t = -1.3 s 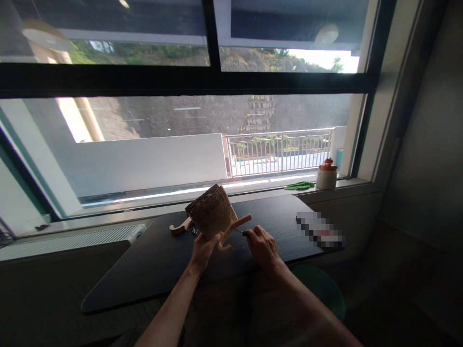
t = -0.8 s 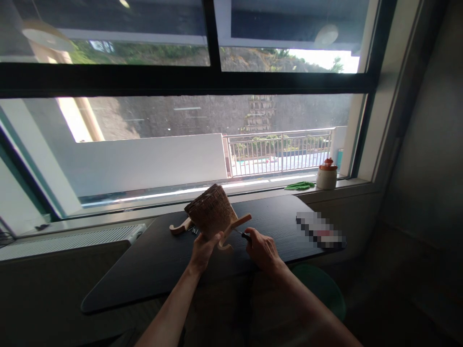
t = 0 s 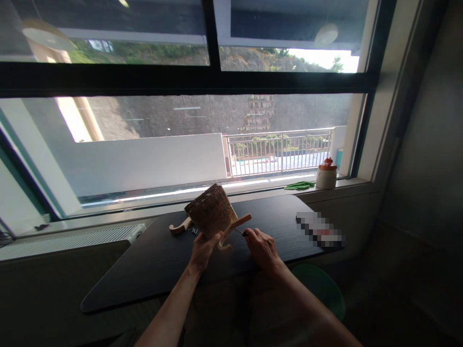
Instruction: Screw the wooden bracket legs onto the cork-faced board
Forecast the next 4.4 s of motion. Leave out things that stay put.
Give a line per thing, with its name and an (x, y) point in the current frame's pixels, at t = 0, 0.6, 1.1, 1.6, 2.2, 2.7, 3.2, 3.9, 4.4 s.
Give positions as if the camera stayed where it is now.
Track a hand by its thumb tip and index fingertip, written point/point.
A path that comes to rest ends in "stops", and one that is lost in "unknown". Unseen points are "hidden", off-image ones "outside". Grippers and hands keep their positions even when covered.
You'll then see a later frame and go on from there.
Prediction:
cork-faced board: (211, 210) (212, 210) (212, 210) (211, 210) (212, 210) (210, 209) (212, 210) (228, 211) (231, 209)
black-handled screwdriver: (245, 233) (245, 233) (245, 234) (245, 235) (244, 234) (244, 234) (245, 235) (266, 222) (264, 222)
left hand: (222, 234)/(219, 228) (222, 235)/(220, 229) (222, 235)/(220, 229) (222, 234)/(220, 229) (222, 235)/(220, 230) (221, 234)/(219, 228) (223, 234)/(220, 229) (227, 228)/(227, 225) (231, 227)/(232, 224)
right hand: (248, 238)/(247, 235) (251, 237)/(247, 234) (248, 238)/(247, 235) (252, 242)/(247, 232) (248, 238)/(248, 237) (251, 239)/(249, 234) (250, 236)/(249, 240) (258, 224)/(259, 223) (258, 224)/(259, 222)

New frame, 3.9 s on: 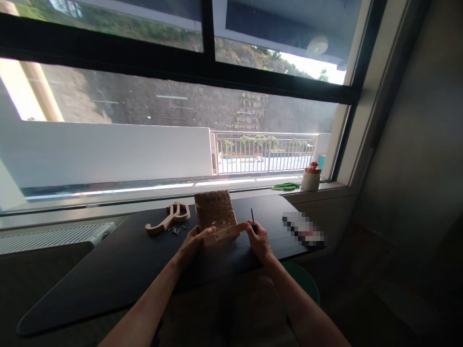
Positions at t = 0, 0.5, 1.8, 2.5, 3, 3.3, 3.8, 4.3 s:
cork-faced board: (215, 210) (219, 208) (234, 214) (234, 215) (232, 213) stops
black-handled screwdriver: (254, 223) (252, 222) (239, 235) (232, 236) (224, 230) (227, 233) (225, 229) (230, 232)
right hand: (247, 225)/(247, 223) (246, 225)/(247, 222) (243, 239)/(237, 232) (234, 240)/(228, 233) (230, 236)/(226, 239) (228, 236)/(231, 238) (236, 235)/(230, 234) (231, 242)/(235, 238)

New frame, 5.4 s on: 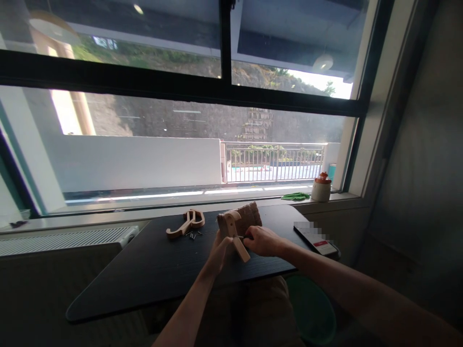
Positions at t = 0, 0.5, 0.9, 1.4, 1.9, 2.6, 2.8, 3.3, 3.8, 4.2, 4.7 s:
cork-faced board: (244, 219) (244, 218) (244, 218) (245, 218) (244, 216) (250, 242) stops
wooden bracket leg: (236, 238) (236, 237) (236, 237) (237, 238) (236, 236) (227, 244) stops
black-handled screwdriver: (245, 237) (244, 236) (245, 237) (245, 234) (244, 232) (230, 224) (226, 220) (227, 223) stops
left hand: (233, 239)/(231, 228) (233, 238)/(232, 233) (231, 238)/(231, 230) (232, 238)/(232, 232) (234, 237)/(234, 231) (233, 230)/(233, 231) (231, 229)/(231, 229) (234, 228)/(234, 228) (236, 230)/(236, 229) (237, 230)/(236, 231) (234, 237)/(232, 240)
right hand: (245, 239)/(250, 239) (251, 239)/(248, 238) (247, 244)/(250, 238) (251, 240)/(248, 240) (246, 231)/(245, 225) (226, 220)/(227, 217) (223, 217)/(223, 214) (226, 217)/(227, 214) (225, 216)/(226, 212) (226, 217)/(225, 213) (222, 218)/(223, 215)

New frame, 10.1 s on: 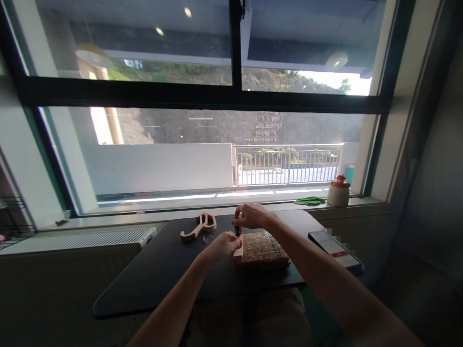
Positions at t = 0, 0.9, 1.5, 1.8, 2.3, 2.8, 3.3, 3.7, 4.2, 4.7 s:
cork-faced board: (261, 249) (261, 249) (261, 249) (261, 249) (261, 249) (266, 256) (270, 264) (271, 257) (271, 257) (253, 236)
wooden bracket leg: (238, 251) (238, 251) (238, 251) (238, 251) (238, 251) (241, 249) (245, 247) (249, 244) (248, 242) (238, 241)
black-handled screwdriver: (237, 230) (238, 230) (238, 231) (237, 229) (239, 231) (244, 234) (256, 235) (260, 235) (263, 238) (258, 243)
right hand: (234, 223)/(237, 219) (236, 224)/(238, 219) (236, 224)/(238, 220) (235, 225)/(235, 221) (237, 229)/(238, 225) (245, 239)/(243, 238) (255, 239)/(253, 239) (258, 238)/(257, 239) (262, 242)/(259, 242) (255, 258)/(253, 239)

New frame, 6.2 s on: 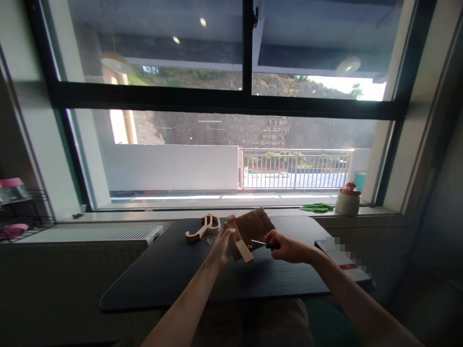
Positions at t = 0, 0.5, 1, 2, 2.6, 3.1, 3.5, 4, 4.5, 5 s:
wooden bracket leg: (239, 242) (243, 250) (247, 253) stops
black-handled screwdriver: (268, 245) (256, 247) (251, 252) (257, 255) stops
left hand: (236, 228)/(237, 227) (241, 236)/(239, 228) (245, 255)/(243, 237) (245, 253)/(242, 237) (245, 254)/(243, 240) stops
right hand: (272, 256)/(264, 245) (261, 251)/(257, 250) (256, 256)/(254, 258) (257, 258)/(261, 256) (260, 262)/(262, 258) (261, 267)/(262, 260) (260, 255)/(263, 265) (259, 259)/(261, 262) stops

